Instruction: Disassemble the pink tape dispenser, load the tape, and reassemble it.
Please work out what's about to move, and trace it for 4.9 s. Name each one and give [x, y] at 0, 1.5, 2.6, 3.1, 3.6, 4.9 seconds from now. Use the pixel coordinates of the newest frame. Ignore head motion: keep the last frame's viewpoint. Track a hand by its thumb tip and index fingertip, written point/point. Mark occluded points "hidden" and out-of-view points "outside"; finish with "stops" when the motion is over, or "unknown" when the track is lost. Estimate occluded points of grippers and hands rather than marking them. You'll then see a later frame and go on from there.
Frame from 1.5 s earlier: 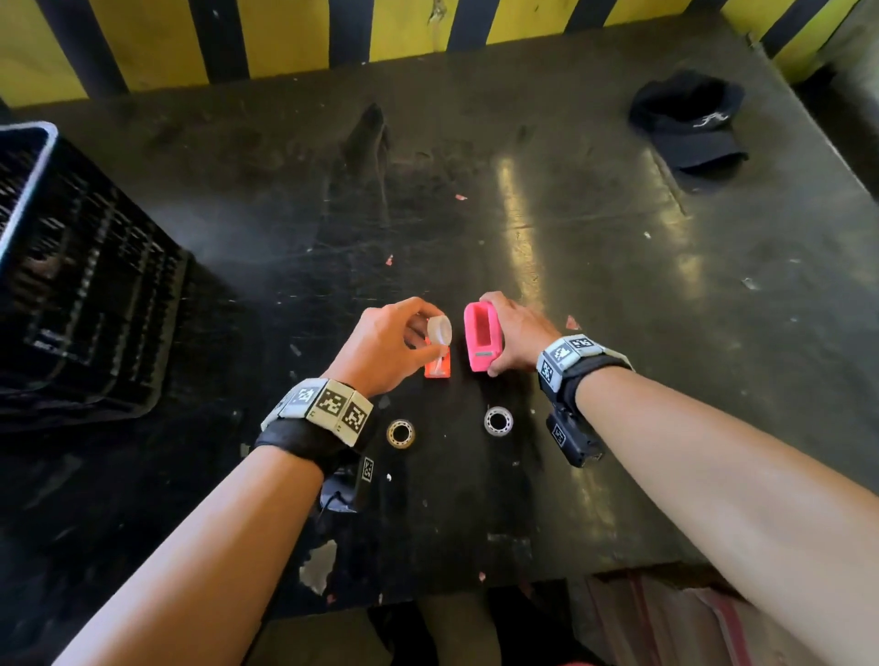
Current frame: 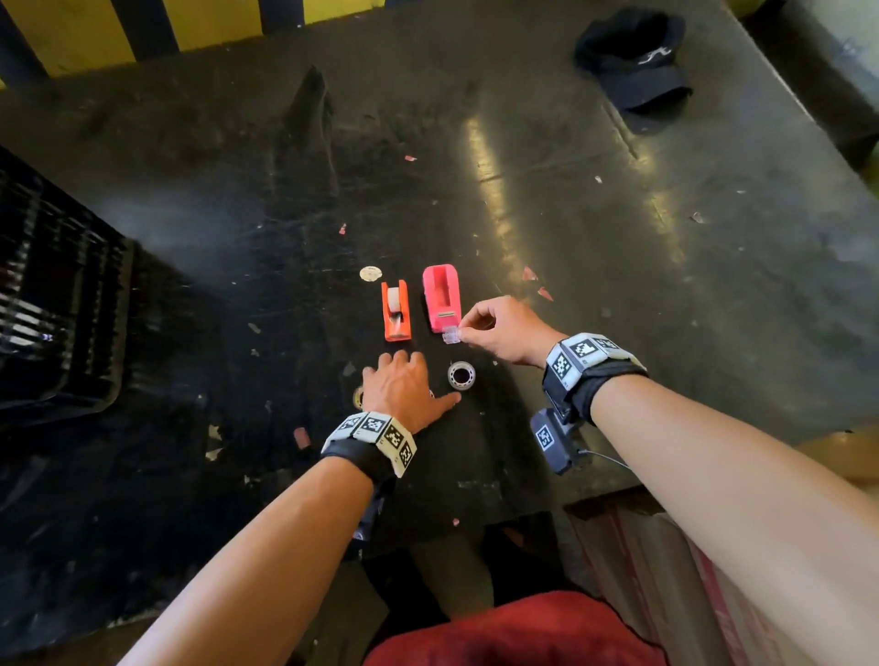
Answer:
clear tape roll: hidden [444, 332] [420, 299] [443, 285] [440, 283] [443, 294]
left hand: [458, 394]/[421, 370] [439, 355]/[443, 318] [424, 320]/[423, 288] [448, 308]/[441, 275] [447, 312]/[437, 270] [441, 281]/[435, 285]
right hand: [456, 335]/[461, 337] [457, 335]/[459, 333] [451, 343]/[438, 259] [445, 335]/[437, 254] [444, 341]/[437, 249] [447, 352]/[446, 277]

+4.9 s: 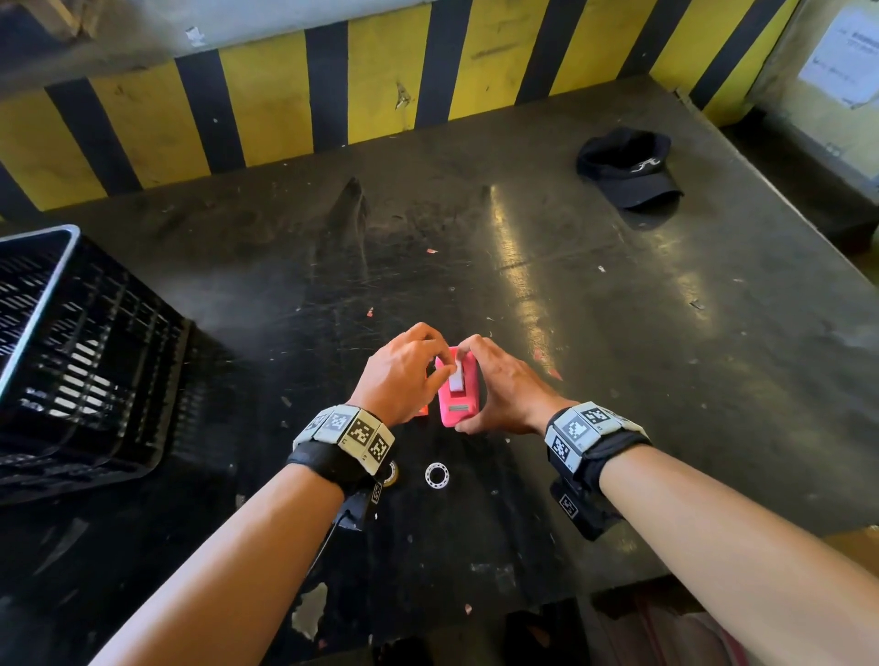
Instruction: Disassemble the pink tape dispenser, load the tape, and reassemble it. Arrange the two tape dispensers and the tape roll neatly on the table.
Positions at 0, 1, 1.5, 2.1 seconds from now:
left hand: [453, 365]/[449, 368] [450, 421]/[449, 415] [388, 382]/[415, 389] [391, 489]/[395, 448]
right hand: [459, 430]/[459, 361] [457, 424]/[458, 360] [470, 416]/[463, 330] [454, 418]/[453, 338]

